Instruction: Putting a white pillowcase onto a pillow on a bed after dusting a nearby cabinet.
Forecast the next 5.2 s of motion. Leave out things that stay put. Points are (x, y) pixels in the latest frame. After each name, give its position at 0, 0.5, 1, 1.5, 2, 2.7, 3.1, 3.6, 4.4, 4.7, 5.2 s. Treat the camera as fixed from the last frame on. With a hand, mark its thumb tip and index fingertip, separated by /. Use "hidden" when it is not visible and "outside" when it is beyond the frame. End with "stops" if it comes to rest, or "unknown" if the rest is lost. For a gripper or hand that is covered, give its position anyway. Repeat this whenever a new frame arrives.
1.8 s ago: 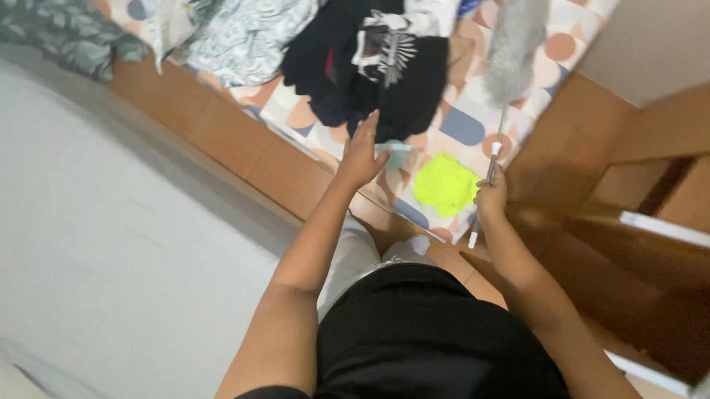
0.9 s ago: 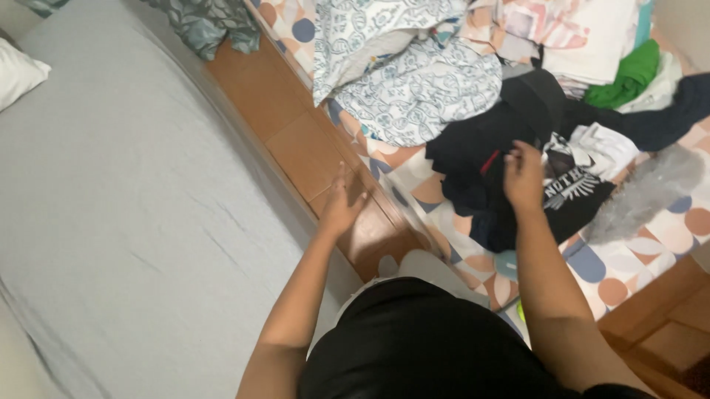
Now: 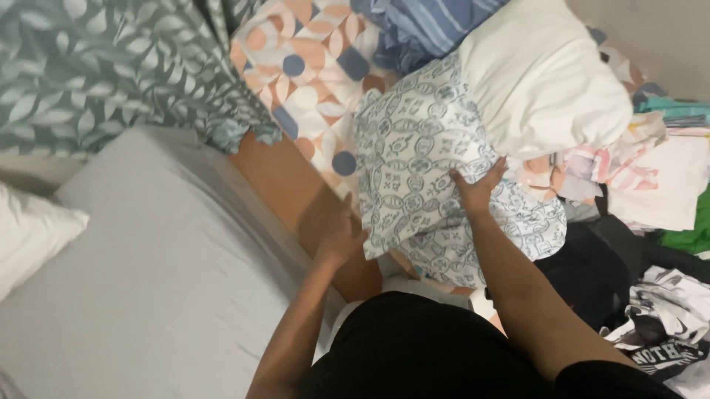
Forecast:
blue patterned floral pillowcase: (419, 155) (344, 60) (342, 35) (354, 46) (357, 15) outside outside outside outside outside outside
white pillow: (510, 100) (448, 52) outside outside outside outside outside outside outside outside outside
left hand: (366, 227)/(346, 194) (343, 147)/(354, 109) (391, 60)/(408, 10) (419, 79)/(445, 63) (428, 32)/(447, 31) (424, 15)/(430, 9) (426, 9)/(442, 14) (434, 7)/(445, 13) (412, 15)/(437, 14) (432, 13)/(458, 14) (429, 16)/(459, 12)
right hand: (451, 172)/(503, 157) (416, 144)/(459, 136) (410, 89)/(424, 53) (391, 94)/(414, 77) (391, 58)/(421, 54) (387, 28)/(405, 31) (384, 29)/(410, 7) (394, 36)/(405, 24) (377, 25)/(388, 28) (377, 14)/(396, 2) (389, 23)/(411, 8)

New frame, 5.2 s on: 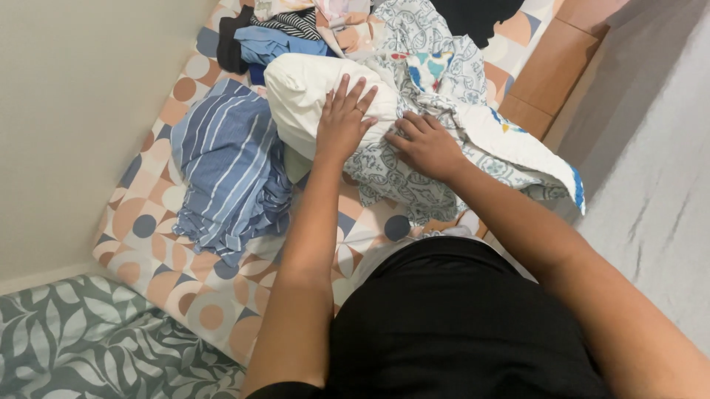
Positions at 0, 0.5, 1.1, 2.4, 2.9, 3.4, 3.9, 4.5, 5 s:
blue patterned floral pillowcase: (455, 150) (461, 148) (454, 160) (423, 160) (442, 123) (452, 121) (469, 120) (477, 125) (490, 123)
white pillow: (331, 107) (337, 118) (327, 143) (318, 165) (319, 126) (352, 156) (360, 156) (369, 161) (383, 162)
left hand: (376, 124)/(376, 89) (371, 126)/(367, 98) (376, 136)/(362, 133) (355, 142)/(350, 132) (354, 118)/(355, 108) (392, 176)/(388, 173) (405, 140)/(379, 108) (404, 145)/(392, 104) (417, 163)/(401, 101)
right hand: (400, 160)/(386, 136) (410, 162)/(419, 155) (387, 136)/(403, 106) (400, 157)/(418, 150) (416, 148)/(442, 137) (456, 187)/(461, 181) (416, 163)/(421, 118) (438, 138)/(438, 122) (478, 153)/(484, 142)

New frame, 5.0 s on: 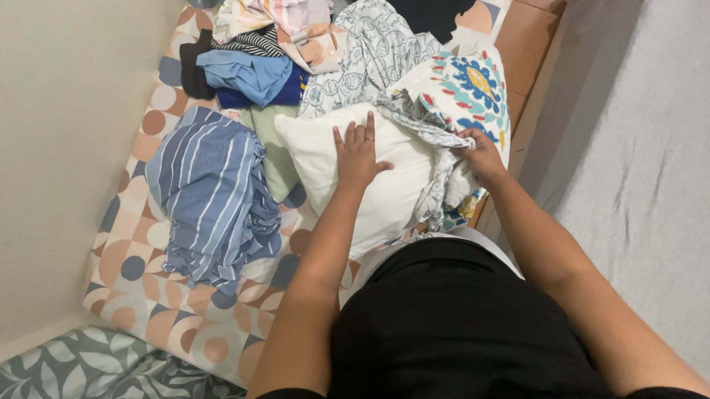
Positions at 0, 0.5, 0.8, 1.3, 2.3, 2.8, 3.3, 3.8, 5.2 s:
blue patterned floral pillowcase: (457, 122) (454, 120) (461, 114) (473, 114) (482, 113) (488, 122) (480, 140) (483, 142) (459, 164)
white pillow: (361, 175) (355, 177) (357, 173) (368, 156) (376, 155) (392, 152) (382, 151) (376, 162) (370, 149)
left hand: (394, 171)/(367, 114) (387, 164)/(382, 149) (380, 166)/(384, 148) (398, 157)/(381, 138) (428, 150)/(409, 117) (421, 161)/(413, 144) (429, 149)/(410, 112) (452, 141)/(439, 120) (441, 133)/(426, 127)
right hand: (451, 152)/(455, 141) (391, 177)/(389, 119) (440, 140)/(427, 108) (445, 147)/(455, 108) (420, 127)/(428, 96) (455, 107)/(471, 91) (456, 110)/(477, 102) (466, 113)/(483, 115) (461, 106)/(467, 106)

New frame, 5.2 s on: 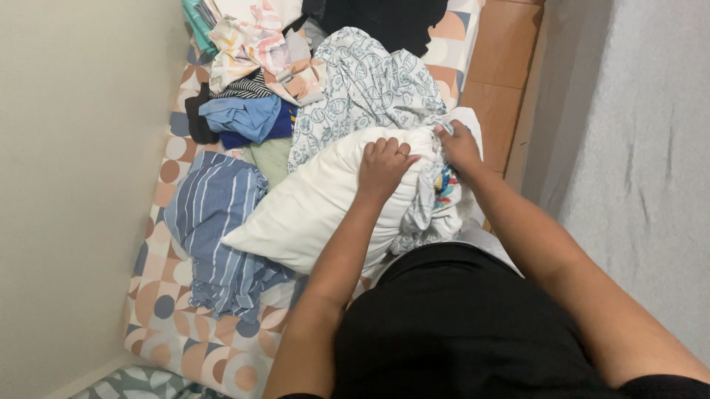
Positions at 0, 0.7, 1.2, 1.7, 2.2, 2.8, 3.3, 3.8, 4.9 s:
blue patterned floral pillowcase: (446, 183) (433, 187) (404, 186) (398, 182) (401, 177) (362, 179) (228, 56) (325, 87) (363, 23)
white pillow: (333, 202) (323, 152) (290, 161) (290, 161) (290, 161) (290, 161) (290, 161) (310, 202) (295, 195)
left hand: (419, 159)/(403, 155) (325, 155)/(297, 130) (370, 182)/(330, 149) (379, 171)/(381, 158) (406, 198)/(373, 143) (315, 166)/(300, 164) (149, 92)/(146, 90) (301, 167)/(271, 171) (317, 139)/(285, 126)
right hand: (437, 127)/(444, 125) (457, 142)/(452, 142) (399, 134)/(393, 129) (391, 188)/(399, 124) (406, 129)/(394, 134) (395, 182)/(412, 176) outside (405, 73)/(409, 56) (283, 70)/(262, 51)

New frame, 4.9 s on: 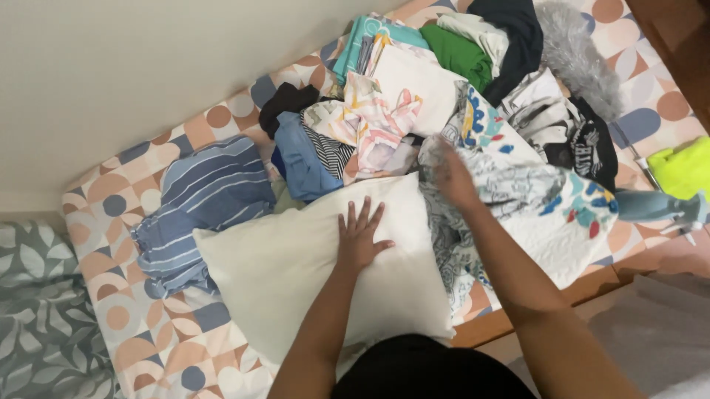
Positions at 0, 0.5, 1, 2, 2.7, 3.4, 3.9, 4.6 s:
white pillow: (327, 272) (351, 298) stops
white pillowcase: (419, 89) (419, 89) (470, 135) (407, 320) (414, 376) outside outside outside
left hand: (395, 246)/(383, 206) (392, 237)/(379, 200) (393, 238)/(382, 202) (398, 334)/(402, 323) outside/(398, 363) outside outside outside
right hand: (437, 167)/(442, 135) (424, 143)/(436, 135) (467, 165)/(475, 172) (390, 353)/(421, 316) (401, 385)/(413, 375) outside outside outside

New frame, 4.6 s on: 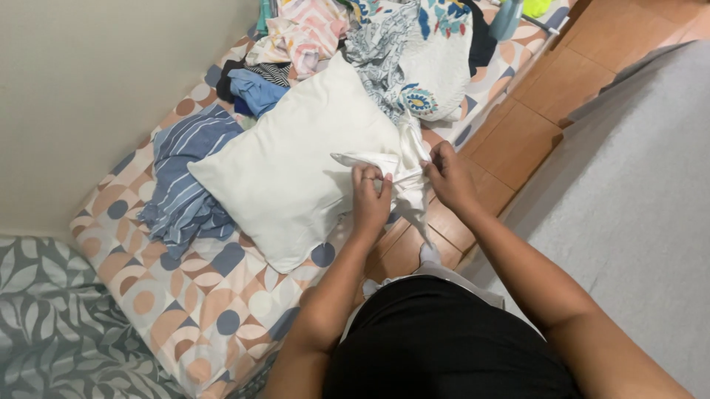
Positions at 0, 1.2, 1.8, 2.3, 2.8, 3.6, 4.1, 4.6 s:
white pillowcase: (397, 177) (379, 209) (360, 214) (208, 40) (269, 117) (246, 122) (281, 157) (278, 140)
left hand: (388, 175)/(380, 178) (340, 189)/(335, 183) (330, 226)/(324, 221) (115, 84)/(97, 68) (261, 179)/(255, 177) (246, 204)/(230, 192) (307, 222)/(290, 218) (254, 181)/(254, 178)
right hand: (424, 162)/(434, 157) (380, 189)/(378, 173) (408, 149)/(407, 153) outside (347, 96)/(355, 87) (297, 89)/(290, 84) (355, 170)/(339, 138) (357, 153)/(373, 143)

